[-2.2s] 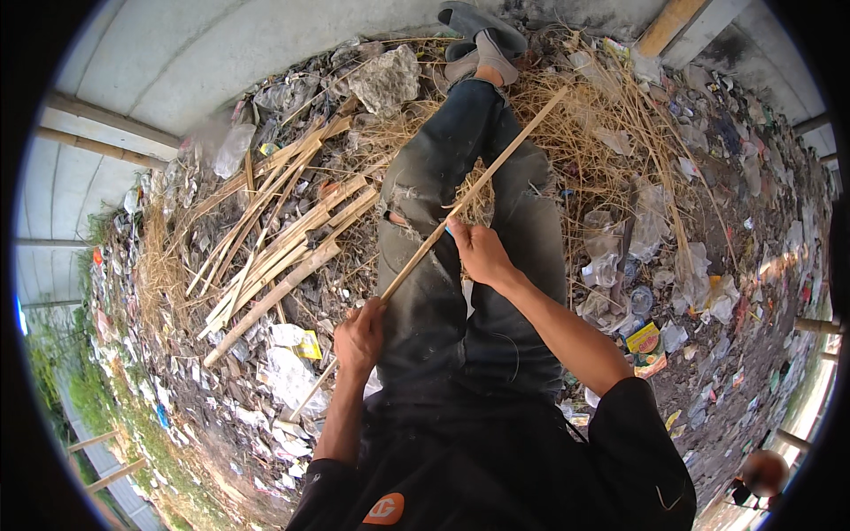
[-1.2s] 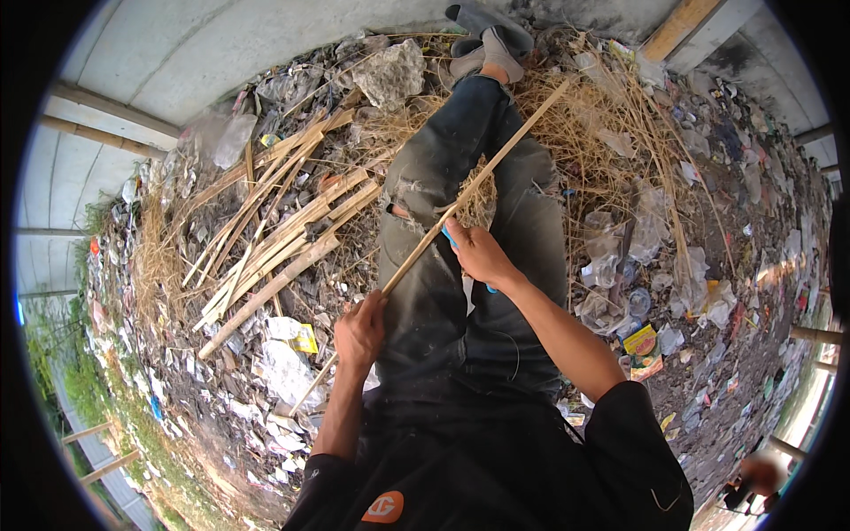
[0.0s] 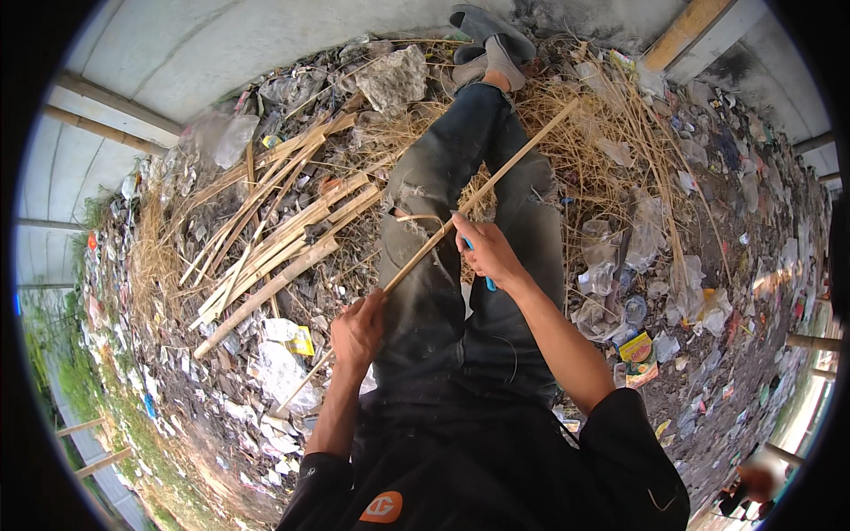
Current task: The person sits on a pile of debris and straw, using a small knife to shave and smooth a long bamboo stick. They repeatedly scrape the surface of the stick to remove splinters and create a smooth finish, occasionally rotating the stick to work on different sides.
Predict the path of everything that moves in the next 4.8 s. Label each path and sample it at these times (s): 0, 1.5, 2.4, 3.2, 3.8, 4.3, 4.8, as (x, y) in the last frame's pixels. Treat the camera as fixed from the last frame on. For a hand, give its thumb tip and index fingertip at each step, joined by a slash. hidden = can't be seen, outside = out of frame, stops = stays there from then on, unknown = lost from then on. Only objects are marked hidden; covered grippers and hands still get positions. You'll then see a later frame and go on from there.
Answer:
long bamboo stick: (428, 247) (421, 248) (415, 249) (394, 261) (412, 219) (416, 220) (428, 229)
small blue-handled knife: (471, 250) (481, 196) (425, 260) (658, 90) (415, 259) (520, 159) (488, 149)
left hand: (381, 299)/(381, 289) (408, 270)/(390, 265) (397, 282)/(397, 262) (351, 347)/(348, 327) (394, 277)/(390, 261) (388, 301)/(395, 283) (392, 313)/(392, 296)
right hand: (449, 225)/(460, 250) (450, 198)/(456, 203) (412, 265)/(440, 269) (653, 83)/(643, 116) (408, 272)/(440, 261) (514, 166)/(526, 188) (489, 151)/(503, 165)

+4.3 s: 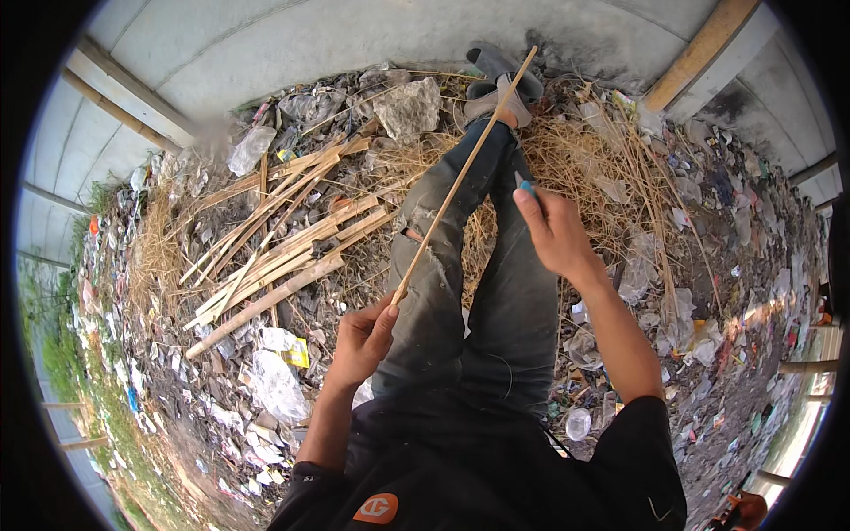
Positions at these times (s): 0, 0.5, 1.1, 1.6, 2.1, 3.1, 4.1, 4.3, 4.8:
long bamboo stick: (428, 239) (438, 249) (431, 232) (426, 224) (426, 243) (392, 210) (444, 220) (430, 224) (404, 251)
small blue-handled knife: (527, 190) (499, 180) (489, 183) (477, 221) (500, 177) (634, 136) (516, 143) (454, 225) (463, 194)
left hand: (396, 311)/(402, 297) (399, 323)/(399, 309) (358, 347)/(361, 334) (339, 342)/(347, 329) (338, 354)/(341, 340) (327, 337)/(334, 330) (387, 303)/(395, 298) (388, 296)/(394, 292) (364, 315)/(367, 315)
right hand: (522, 195)/(531, 217) (500, 181)/(511, 196) (502, 174)/(515, 191) (478, 222)/(498, 222) (507, 175)/(517, 187) (623, 138)/(622, 149) (485, 142)/(492, 166) (447, 225)/(475, 228) (462, 188)/(487, 195)

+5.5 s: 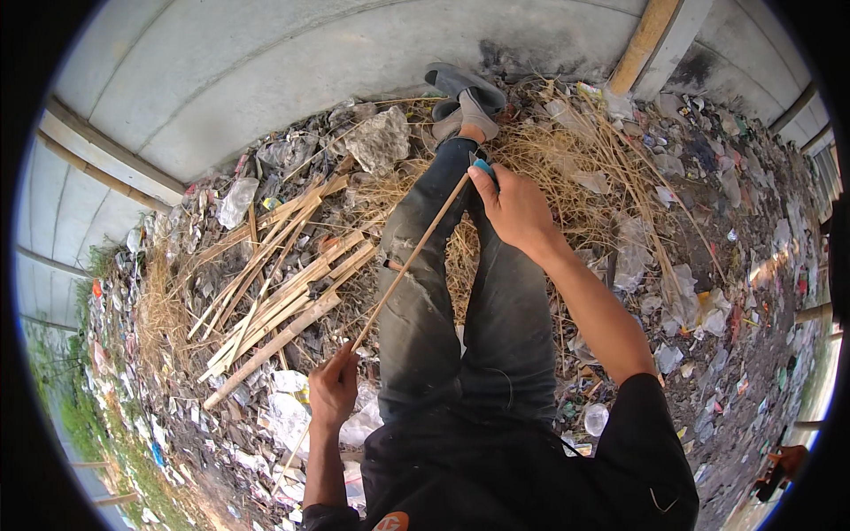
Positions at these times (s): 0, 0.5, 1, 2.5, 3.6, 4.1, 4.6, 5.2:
long bamboo stick: (384, 300) (389, 297) (385, 300) (400, 278) (384, 276) (381, 286) (393, 297) (372, 344)
small blue-handled knife: (483, 169) (439, 244) (451, 227) (414, 290) (412, 253) (418, 245) (487, 186) (459, 264)
left hand: (354, 354)/(351, 338) (359, 355)/(357, 340) (355, 356)/(352, 344) (383, 332)/(384, 335) (364, 335)/(366, 336) (360, 341)/(361, 344) (369, 348)/(371, 349) (367, 350)/(371, 355)
right hand: (461, 187)/(482, 199) (434, 245)/(456, 245) (448, 225)/(472, 228) (401, 303)/(423, 287) (407, 248)/(436, 242) (421, 219)/(448, 216) (461, 183)/(462, 205) (457, 258)/(459, 269)

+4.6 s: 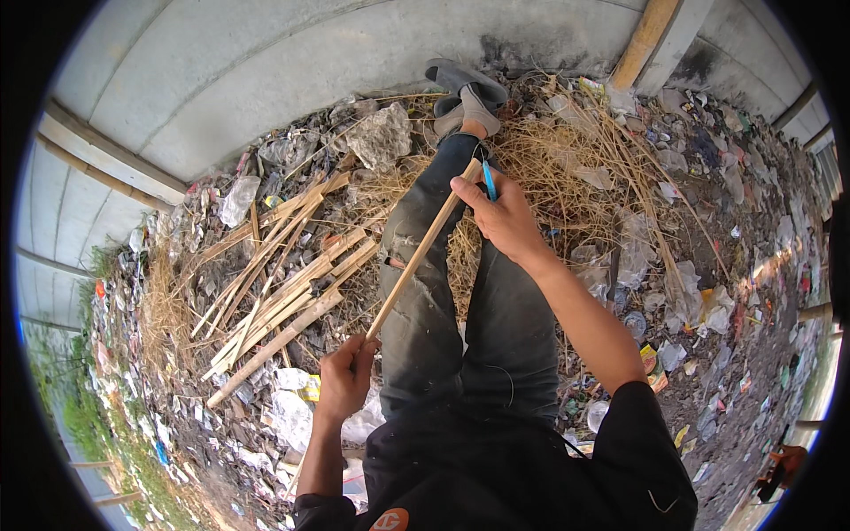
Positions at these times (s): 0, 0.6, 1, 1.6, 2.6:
long bamboo stick: (394, 295) (374, 342) (373, 343) (382, 336) (399, 323)
small blue-handled knife: (489, 182) (461, 260) (455, 252) (438, 273) (471, 252)
left hand: (370, 345)/(372, 346) (369, 348)/(373, 352) (370, 347)/(372, 353) (378, 341)/(378, 349) (392, 333)/(390, 338)
right hand: (462, 179)/(463, 202) (458, 255)/(461, 265) (445, 248)/(457, 264) (434, 264)/(444, 282) (453, 246)/(458, 260)

